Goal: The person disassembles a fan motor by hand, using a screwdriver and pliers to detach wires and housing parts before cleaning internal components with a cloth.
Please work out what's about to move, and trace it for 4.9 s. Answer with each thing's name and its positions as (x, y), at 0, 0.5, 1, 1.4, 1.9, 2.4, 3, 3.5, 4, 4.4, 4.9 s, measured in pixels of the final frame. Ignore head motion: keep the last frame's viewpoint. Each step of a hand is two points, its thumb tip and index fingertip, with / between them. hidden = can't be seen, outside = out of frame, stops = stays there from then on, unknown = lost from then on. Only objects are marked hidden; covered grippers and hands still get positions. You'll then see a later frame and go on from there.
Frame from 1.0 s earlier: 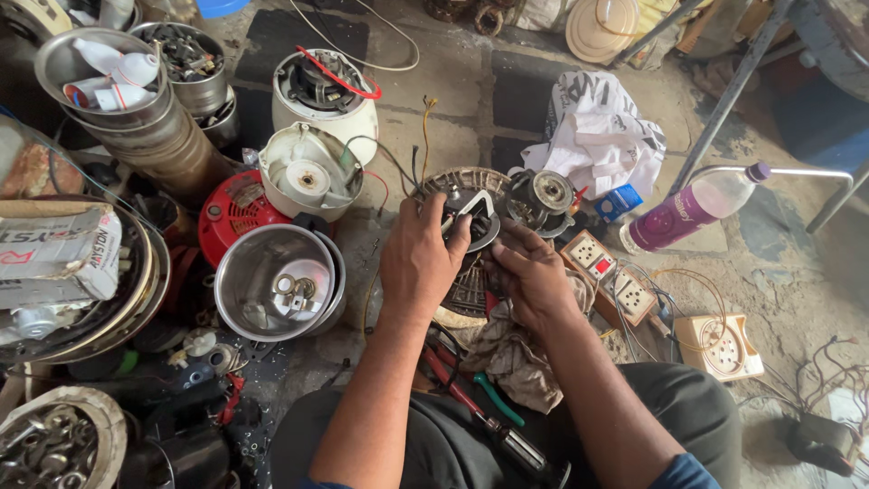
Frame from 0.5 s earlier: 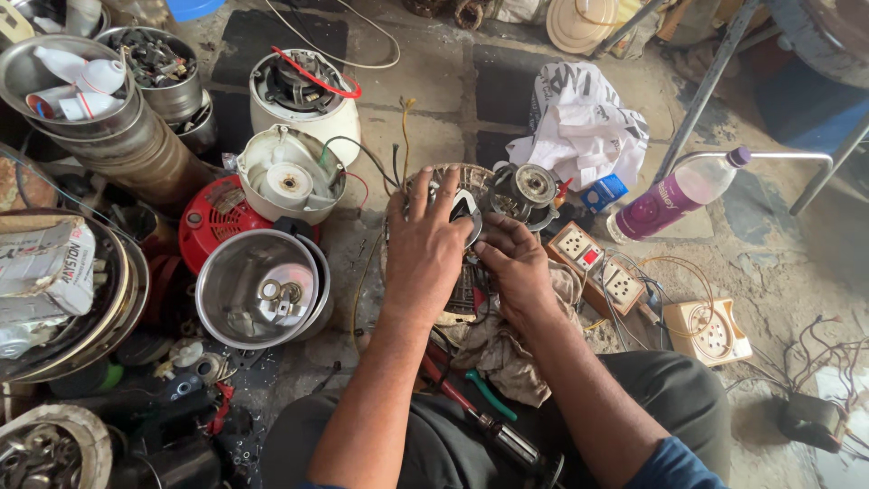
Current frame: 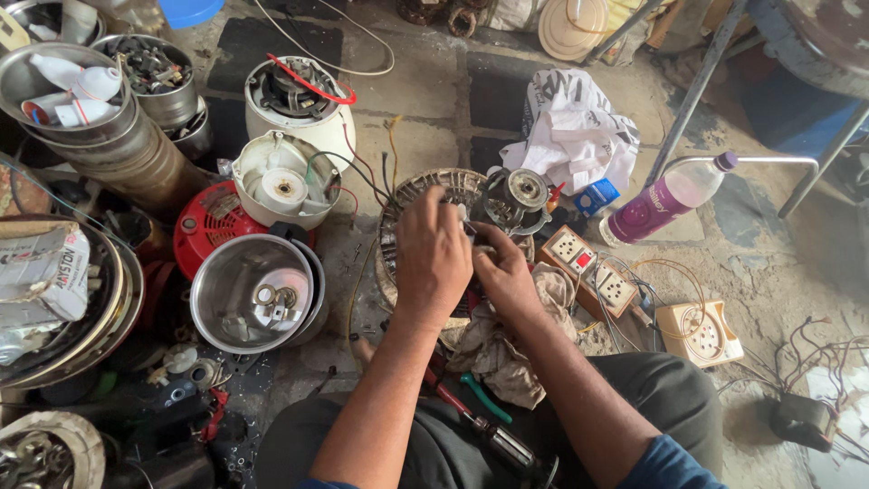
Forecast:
metal motor housing with coils and wires: (452, 227) (460, 223) (454, 229) (456, 233) (437, 238) (432, 242) (414, 223) (438, 216) (440, 222) stops
left hand: (461, 223)/(453, 211) (472, 232)/(460, 218) (454, 272)/(447, 192) (453, 275)/(450, 206) (400, 278)/(386, 236) (442, 290)/(391, 229) (440, 253)/(392, 213) (459, 267)/(423, 204) (402, 233)/(402, 186) (379, 232)/(412, 197) (372, 223)/(399, 196)
right hand: (474, 253)/(471, 224) (480, 239)/(482, 227) (501, 199)/(493, 207) (509, 191)/(498, 200) (439, 245)/(472, 160) (440, 246)/(459, 206) (483, 197)/(469, 185) (487, 235)/(450, 216) (486, 227)/(490, 199) (469, 226)/(486, 199) (437, 240)/(474, 191)

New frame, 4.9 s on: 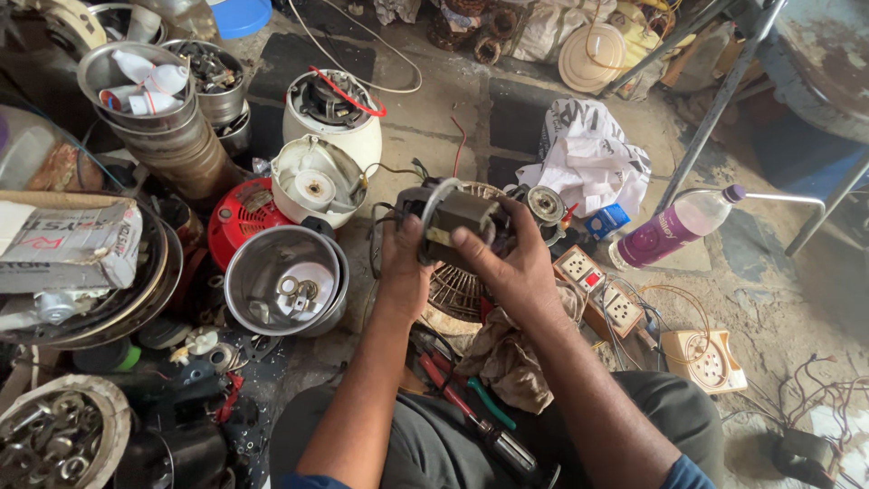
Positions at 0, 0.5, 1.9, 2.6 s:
metal motor housing with coils and wires: (454, 225) (370, 222) (396, 227) (394, 228)
dirty beige cloth rag: (513, 356) (515, 350) (552, 364) (552, 361)
left hand: (399, 221)/(423, 201) (334, 221)/(366, 196) (360, 223)/(393, 204) (353, 222)/(391, 207)
right hand: (457, 236)/(491, 198) (482, 312)/(489, 263) (493, 354)/(504, 336) (499, 349)/(516, 328)

